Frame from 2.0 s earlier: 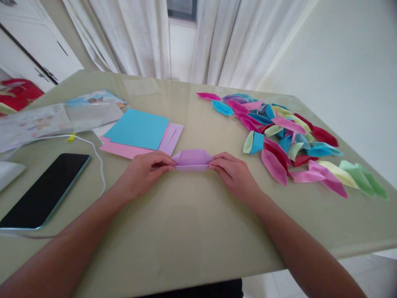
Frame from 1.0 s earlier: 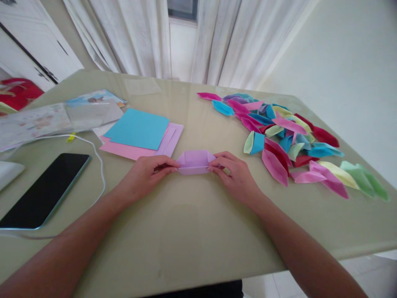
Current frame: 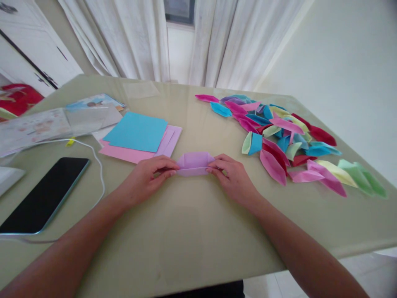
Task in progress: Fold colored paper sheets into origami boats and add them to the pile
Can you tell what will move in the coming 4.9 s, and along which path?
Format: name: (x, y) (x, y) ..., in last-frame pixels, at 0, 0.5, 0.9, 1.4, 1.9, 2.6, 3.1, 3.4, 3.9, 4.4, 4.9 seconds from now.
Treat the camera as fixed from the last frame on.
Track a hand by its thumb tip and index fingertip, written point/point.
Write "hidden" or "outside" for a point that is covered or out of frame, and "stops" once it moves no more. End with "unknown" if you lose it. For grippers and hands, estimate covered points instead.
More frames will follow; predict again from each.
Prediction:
lilac paper origami boat: (195, 164) (192, 170) (190, 168) (194, 171) (191, 166) (193, 171) (193, 167) (192, 171) (194, 174) (193, 171) (190, 172)
left hand: (177, 173)/(180, 170) (179, 178)/(182, 180) (179, 178)/(181, 181) (175, 177)/(181, 178) (176, 172)/(180, 174) (187, 187)/(180, 185) (183, 179)/(182, 164) (189, 185)/(195, 167) (186, 190)/(196, 175) (187, 188)/(195, 175) (187, 188)/(191, 189)
right hand: (209, 168)/(204, 171) (202, 178)/(201, 179) (201, 181)/(200, 176) (206, 173)/(202, 175) (204, 176)/(200, 177) (209, 183)/(201, 177) (207, 183)/(200, 181) (198, 186)/(194, 189) (195, 192)/(191, 197) (198, 187)/(192, 192) (198, 188)/(194, 188)

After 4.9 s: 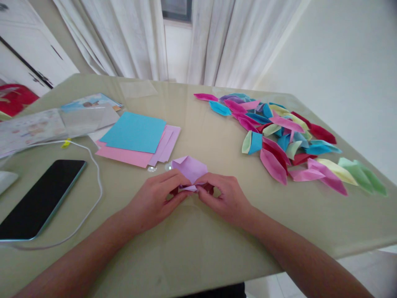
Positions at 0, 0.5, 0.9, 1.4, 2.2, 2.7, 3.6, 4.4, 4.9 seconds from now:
lilac paper origami boat: (190, 173) (187, 173) (184, 177) (191, 182) (192, 183) (194, 178) (198, 177) (202, 174) (205, 170)
left hand: (187, 189)/(191, 190) (185, 191)/(192, 192) (181, 182)/(179, 198) (191, 189)/(192, 184) (181, 188)/(185, 192) (185, 195)/(191, 203) (188, 195)/(198, 188) (184, 190)/(194, 183) (183, 189)/(194, 185)
right hand: (198, 189)/(194, 189) (199, 189)/(194, 179) (195, 198)/(204, 163) (205, 187)/(202, 179) (206, 187)/(200, 183) (209, 194)/(201, 195) (207, 194)/(203, 195) (209, 191)/(201, 192) (205, 190)/(203, 186)

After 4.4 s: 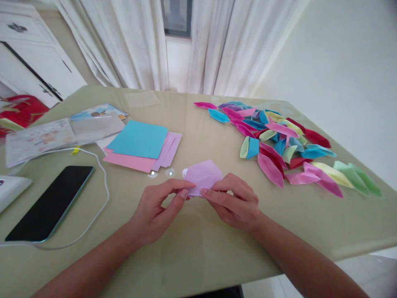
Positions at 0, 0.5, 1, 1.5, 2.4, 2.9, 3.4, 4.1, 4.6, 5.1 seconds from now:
lilac paper origami boat: (202, 177) (204, 174) (204, 180) (200, 171) (188, 187) (193, 190) (191, 196) (186, 202) (186, 195) (190, 194)
left hand: (185, 193)/(194, 186) (184, 192)/(195, 188) (187, 195)/(194, 188) (185, 184)/(180, 178) (186, 187)/(191, 184) (190, 191)/(197, 194) (191, 193)/(195, 191) (195, 200)/(193, 200) (194, 202)/(197, 190) (193, 203)/(196, 198)
right hand: (209, 194)/(201, 194) (205, 193)/(203, 189) (207, 195)/(201, 193) (216, 168)/(216, 167) (199, 191)/(202, 187) (197, 202)/(202, 184) (203, 196)/(202, 191) (200, 201)/(203, 201) (200, 199)/(203, 198) (200, 195)/(202, 196)

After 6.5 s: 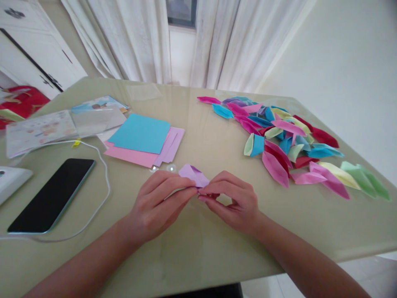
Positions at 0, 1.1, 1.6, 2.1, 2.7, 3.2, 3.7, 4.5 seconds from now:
left hand: (188, 193)/(198, 191) (192, 194)/(206, 188) (192, 195)/(200, 194) (191, 195)/(199, 194) (188, 190)/(197, 188) (189, 191)/(195, 187) (188, 191)/(196, 190) (181, 178)/(185, 171)
right hand: (204, 198)/(199, 194) (205, 196)/(203, 194) (206, 193)/(202, 192) (206, 193)/(201, 190) (205, 194)/(200, 190) (206, 195)/(201, 193) (207, 194)/(200, 193) (212, 191)/(204, 191)

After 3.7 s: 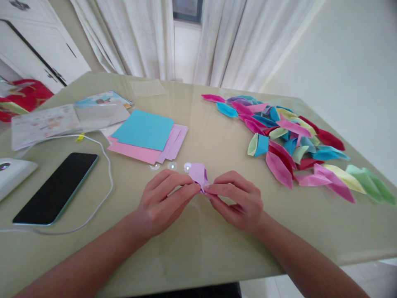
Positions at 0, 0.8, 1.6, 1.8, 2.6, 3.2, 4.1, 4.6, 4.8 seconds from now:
lilac paper origami boat: (198, 177) (199, 173) (193, 161) (193, 162) (196, 165) (196, 168) (197, 171) (198, 171) (200, 182)
left hand: (191, 189)/(200, 188) (185, 175)/(190, 168) (188, 166)/(181, 150) (189, 168)/(182, 152) (193, 171)/(186, 160) (194, 174)/(189, 165) (189, 166)/(188, 170) (193, 174)/(188, 174) (194, 182)/(190, 182)
right hand: (211, 193)/(204, 191) (216, 190)/(208, 190) (214, 175)/(214, 161) (216, 173)/(213, 160) (218, 164)/(214, 159) (216, 166)/(213, 162) (216, 168)/(210, 164) (216, 168)/(210, 163) (213, 172)/(209, 173)

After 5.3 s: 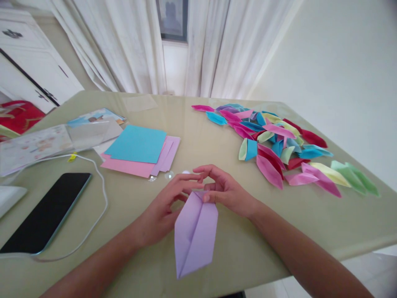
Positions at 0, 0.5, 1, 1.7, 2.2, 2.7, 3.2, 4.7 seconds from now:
lilac paper origami boat: (195, 232) (194, 219) (209, 202) (191, 170) (195, 169) (198, 169) (194, 175) (190, 180)
left hand: (197, 206)/(205, 189) (185, 196)/(186, 192) (182, 191)/(185, 187) (175, 180)/(180, 181) (178, 179)/(182, 179) (181, 186)/(186, 183) (178, 180)/(182, 176) (178, 184)/(182, 185)
right hand: (201, 200)/(194, 172) (206, 191)/(195, 176) (203, 192)/(199, 183) (208, 179)/(202, 174) (210, 175)/(205, 172) (216, 172)/(210, 166) (209, 176)/(203, 175) (205, 179)/(204, 181)

